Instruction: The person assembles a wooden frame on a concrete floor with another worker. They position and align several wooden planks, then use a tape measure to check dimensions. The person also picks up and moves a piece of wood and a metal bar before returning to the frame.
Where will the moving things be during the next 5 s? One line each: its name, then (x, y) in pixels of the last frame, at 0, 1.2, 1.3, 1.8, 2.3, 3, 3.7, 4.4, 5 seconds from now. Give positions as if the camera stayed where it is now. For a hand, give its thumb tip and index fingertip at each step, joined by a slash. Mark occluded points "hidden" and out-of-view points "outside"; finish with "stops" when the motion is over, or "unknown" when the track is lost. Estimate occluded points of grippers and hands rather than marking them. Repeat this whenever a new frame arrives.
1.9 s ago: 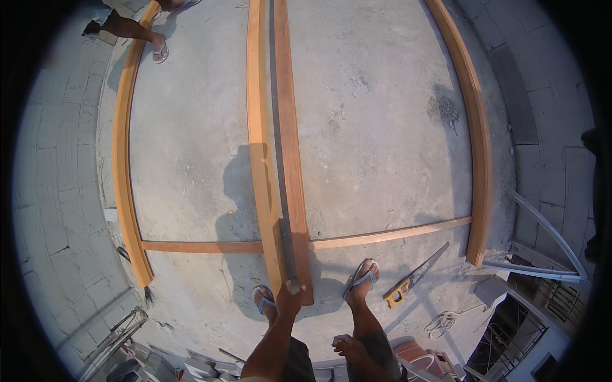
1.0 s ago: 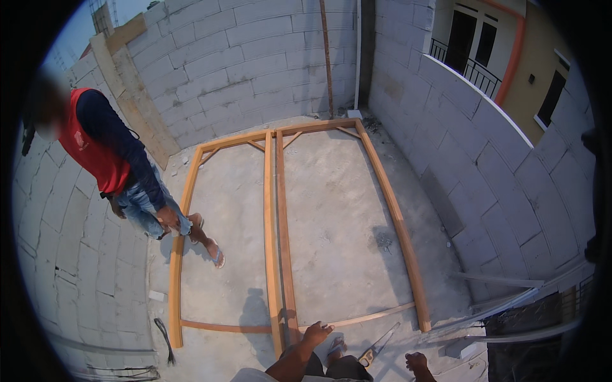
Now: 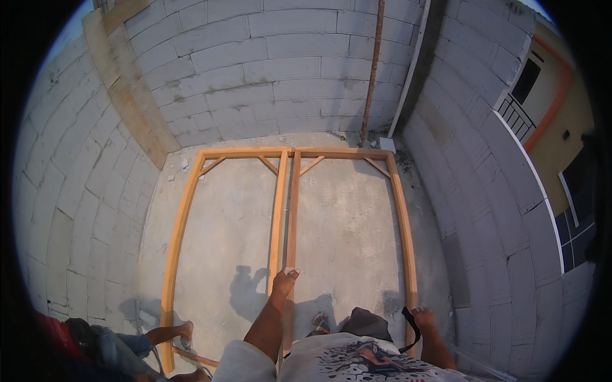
left hand: (297, 273)/(292, 273) (308, 268)/(311, 276) (370, 294)/(373, 304) (386, 305)/(390, 304) (399, 371)/(399, 367) outside unknown
right hand: (412, 310)/(414, 314) (331, 181)/(332, 182) (335, 207)/(336, 207) (305, 231)/(307, 223) (304, 319)/(302, 312) outside unknown

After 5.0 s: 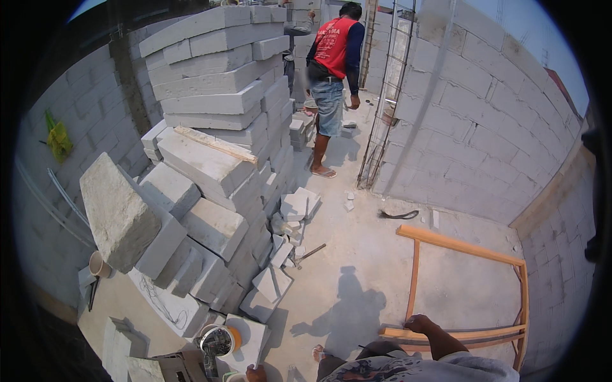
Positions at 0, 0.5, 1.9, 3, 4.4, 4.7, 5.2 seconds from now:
green tape measure with yellow blade: hidden hidden (365, 89) (341, 164) (523, 373) hidden hidden
left hand: (261, 363)/(251, 364) (282, 336)/(275, 336) (350, 239)/(344, 244) (337, 160)/(339, 165) (498, 367)/(494, 365) (538, 325)/(534, 325) (545, 339)/(542, 338)
right hand: (403, 325)/(408, 326) (407, 331)/(412, 333) (419, 351)/(416, 357) (419, 380)/outside outside/(487, 381) outside outside

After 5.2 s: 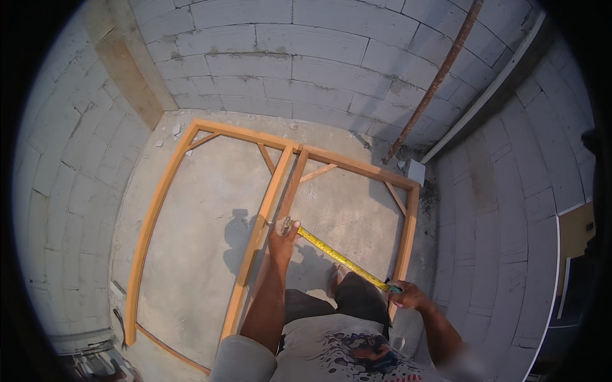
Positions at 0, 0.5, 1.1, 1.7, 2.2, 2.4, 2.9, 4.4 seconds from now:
green tape measure with yellow blade: (393, 289) (337, 141) (324, 148) (326, 156) (329, 156) (329, 157) (325, 150) (326, 144)
left hand: (296, 222)/(293, 219) (282, 186)/(275, 189) (289, 169)/(276, 169) (291, 168)/(277, 168) (290, 169)/(277, 167) stops
right hand: (386, 300)/(388, 290) (363, 183)/(358, 180) (351, 176)/(348, 172) (352, 174)/(354, 176) (352, 173)/(354, 173) (352, 174)/(355, 174) (352, 170)/(353, 171) (348, 162)/(350, 161)

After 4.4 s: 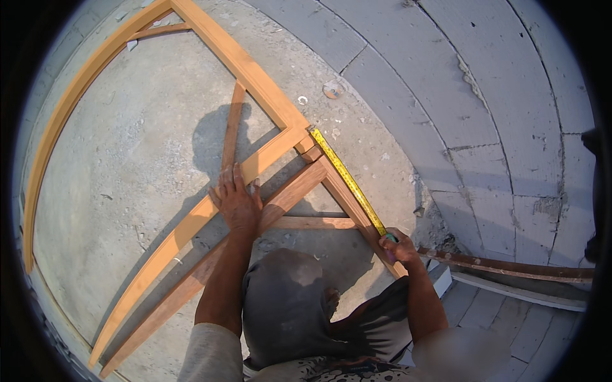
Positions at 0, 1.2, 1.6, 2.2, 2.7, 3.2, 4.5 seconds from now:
green tape measure with yellow blade: (389, 243) (382, 234) stops
right hand: (382, 242)/(384, 236) (371, 238)/(379, 227) stops

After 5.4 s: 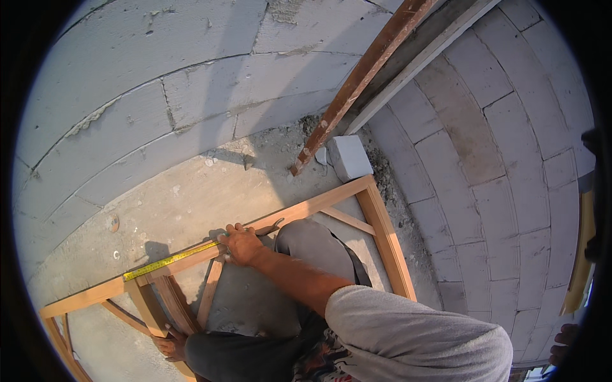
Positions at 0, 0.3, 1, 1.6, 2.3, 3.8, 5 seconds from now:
green tape measure with yellow blade: (223, 245) (233, 243) (224, 243) hidden hidden (243, 229) (241, 231)
left hand: (166, 323)/(153, 337) (178, 323)/(154, 336) (183, 325)/(148, 329) unknown
right hand: (230, 259)/(223, 239) (233, 255)/(225, 235) (229, 259)/(221, 239) (218, 251)/(224, 237) (215, 237)/(216, 217) (242, 242)/(236, 223) (242, 242)/(233, 223)

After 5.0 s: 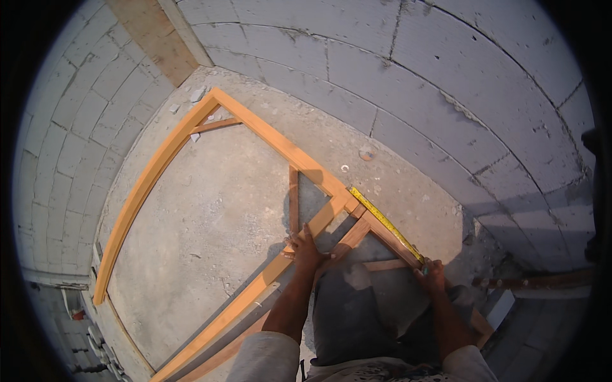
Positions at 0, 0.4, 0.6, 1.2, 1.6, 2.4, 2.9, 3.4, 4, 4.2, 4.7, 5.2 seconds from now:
right hand: (416, 273)/(426, 259) (417, 272)/(426, 260) (420, 267)/(425, 260) (423, 266)/(432, 256) (420, 264)/(429, 249) (421, 260)/(428, 248) (394, 260)/(402, 244) (389, 258)/(396, 244) (390, 262)/(402, 241) (390, 259)/(404, 240) (391, 258)/(406, 241) (392, 257)/(409, 242)

